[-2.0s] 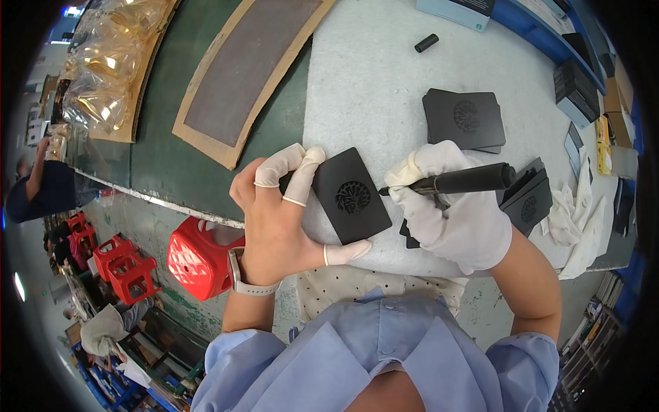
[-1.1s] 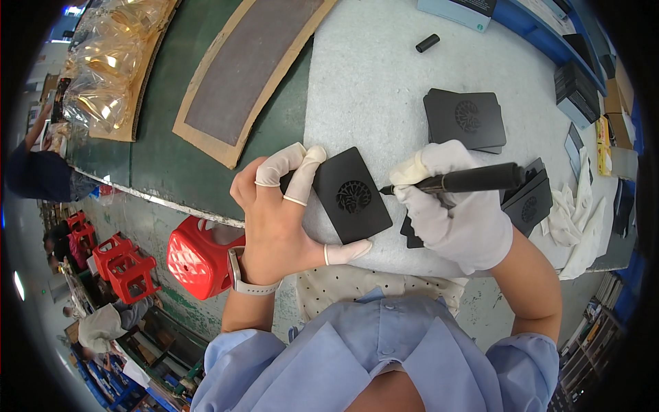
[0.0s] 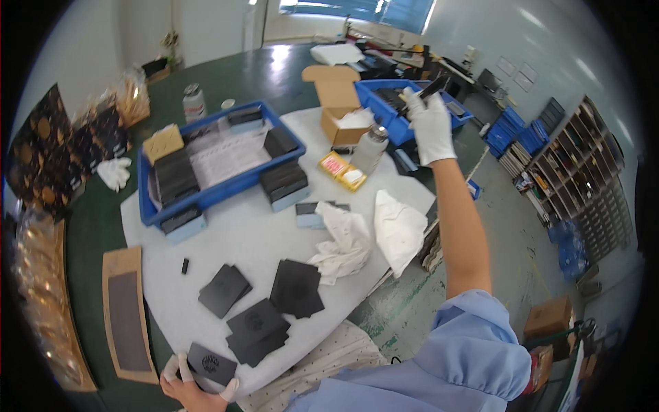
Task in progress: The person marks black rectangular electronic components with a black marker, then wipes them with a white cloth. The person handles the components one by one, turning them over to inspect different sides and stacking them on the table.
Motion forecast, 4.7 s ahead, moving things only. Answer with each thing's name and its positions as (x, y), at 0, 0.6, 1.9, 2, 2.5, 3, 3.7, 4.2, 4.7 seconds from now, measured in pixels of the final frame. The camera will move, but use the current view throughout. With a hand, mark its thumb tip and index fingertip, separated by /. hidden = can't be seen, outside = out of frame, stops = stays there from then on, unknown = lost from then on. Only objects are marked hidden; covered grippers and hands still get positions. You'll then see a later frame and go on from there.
black marker pen: (424, 94) (394, 106) (416, 107) (422, 128) (400, 255) (398, 259) (208, 329) (210, 347) (202, 318)
right hand: (406, 93)/(410, 100) (379, 111)/(389, 118) (399, 106)/(402, 112) (398, 130)/(398, 135) (375, 259)/(379, 258) (378, 262)/(382, 258) (216, 339)/(185, 337) (221, 361)/(181, 348) (200, 337)/(172, 320)

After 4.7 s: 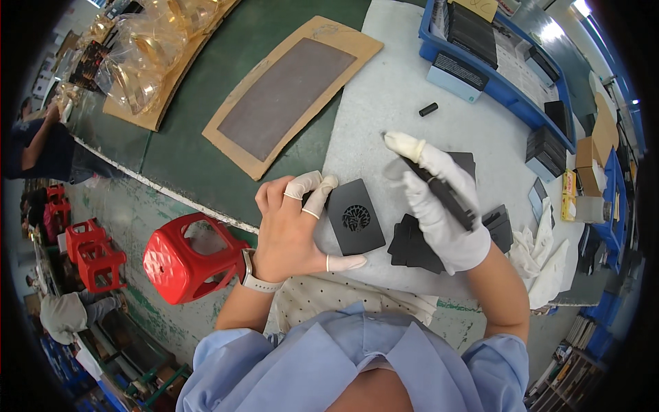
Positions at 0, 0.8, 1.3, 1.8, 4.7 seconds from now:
black marker pen: (432, 183) (423, 203) stops
right hand: (399, 193)/(390, 147) (389, 214)/(391, 202) stops

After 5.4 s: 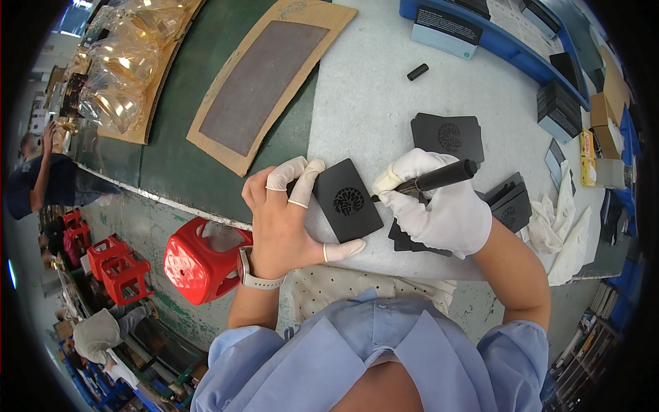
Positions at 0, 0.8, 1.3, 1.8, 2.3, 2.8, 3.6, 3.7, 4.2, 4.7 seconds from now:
black marker pen: (425, 181) (425, 181) (429, 179) (420, 183) (425, 182) (447, 178) (333, 164) stops
black card with tree logo and blue-striped back: (348, 201) (348, 201) (348, 201) (348, 201) (348, 201) (348, 201) (336, 194) (353, 211) (396, 264) (400, 265)
right hand: (384, 199)/(384, 186) (384, 198)/(384, 185) (389, 198)/(387, 185) (384, 202)/(384, 188) (387, 199)/(384, 186) (399, 186)/(398, 171) (339, 193)/(335, 122) (373, 138)/(376, 88) (388, 185)/(376, 142) (433, 153)/(428, 126)

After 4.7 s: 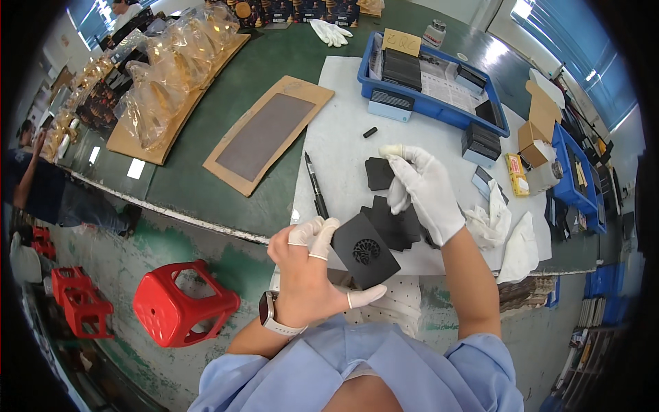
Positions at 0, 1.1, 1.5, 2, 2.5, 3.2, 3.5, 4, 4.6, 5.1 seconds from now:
black card with tree logo and blue-striped back: (364, 251) (372, 259) (355, 230) (375, 232) (383, 250) (378, 251) (374, 246) (366, 237) (382, 232) (377, 250)
left hand: (378, 286)/(336, 224) (355, 289)/(350, 229) (350, 261)/(324, 221) (368, 260)/(341, 226) (375, 277)/(352, 238) (369, 279)/(349, 238) (366, 274)/(343, 236) (362, 267)/(334, 229) (379, 274)/(353, 212) (367, 278)/(365, 229)
right hand: (378, 171)/(376, 162) (362, 231)/(354, 218) (409, 188)/(424, 158) (399, 219)/(411, 184) (438, 184)/(433, 176) (438, 193)/(434, 187) (425, 212)/(423, 194) (415, 248)/(409, 218) (362, 260)/(361, 228) (385, 244)/(391, 213)

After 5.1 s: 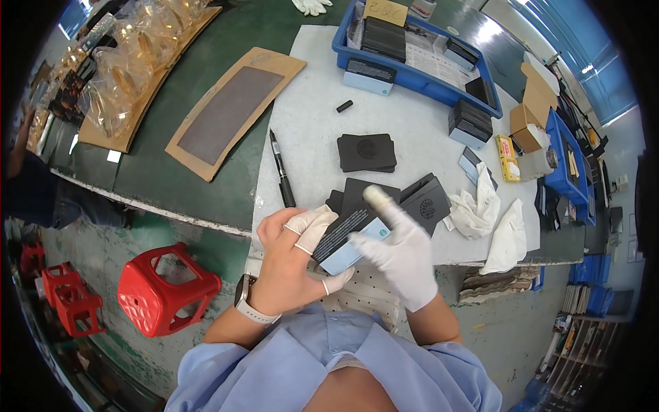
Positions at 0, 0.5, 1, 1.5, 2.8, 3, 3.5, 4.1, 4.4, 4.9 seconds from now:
black card with tree logo and blue-striped back: (349, 240) (354, 261) (350, 266) (330, 210) (248, 99) (232, 126) (250, 86) (289, 82) (254, 163) (250, 167)
left hand: (340, 269)/(335, 217) (343, 287)/(348, 239) (340, 288)/(344, 231) (343, 263)/(288, 192) (242, 186)/(220, 203) (241, 184)/(220, 203) (247, 189)/(223, 204) (270, 197)/(255, 176) (320, 222)/(220, 120) (297, 203)/(197, 132)
right hand: (357, 235)/(366, 197) (386, 197)/(385, 172) (355, 234)/(343, 202) (366, 183)/(367, 149) (237, 98)/(241, 69) (230, 119)/(231, 89) (244, 104)/(238, 75) (281, 70)/(294, 56) (253, 148)/(241, 149) (311, 157)/(321, 132)

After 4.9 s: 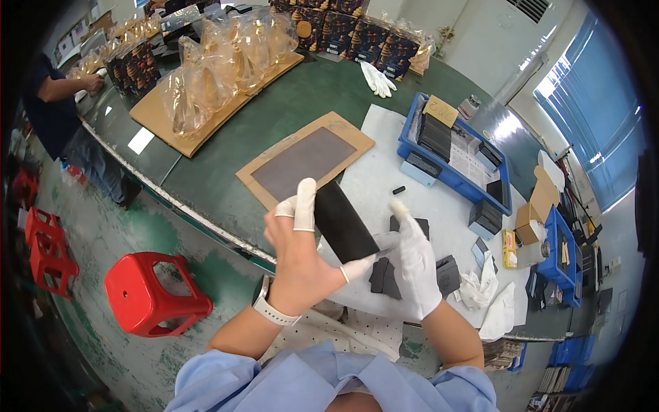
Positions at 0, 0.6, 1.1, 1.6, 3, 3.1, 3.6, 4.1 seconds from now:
black card with tree logo and blue-striped back: (344, 222) (349, 240) (350, 261) (354, 260) (363, 275) (359, 273) (360, 268) (382, 265)
left hand: (364, 258)/(315, 181) (356, 273)/(334, 203) (352, 291)/(337, 220) (355, 292)/(339, 222) (361, 302)/(349, 240) (361, 300)/(347, 238) (362, 300)/(347, 239) (375, 302)/(357, 232)
right hand: (388, 227)/(387, 208) (364, 254)/(374, 214) (388, 171)/(398, 144) (360, 225)/(375, 189) (384, 227)/(392, 213) (404, 214)/(409, 206) (371, 261)/(392, 224) (395, 246)/(394, 218)

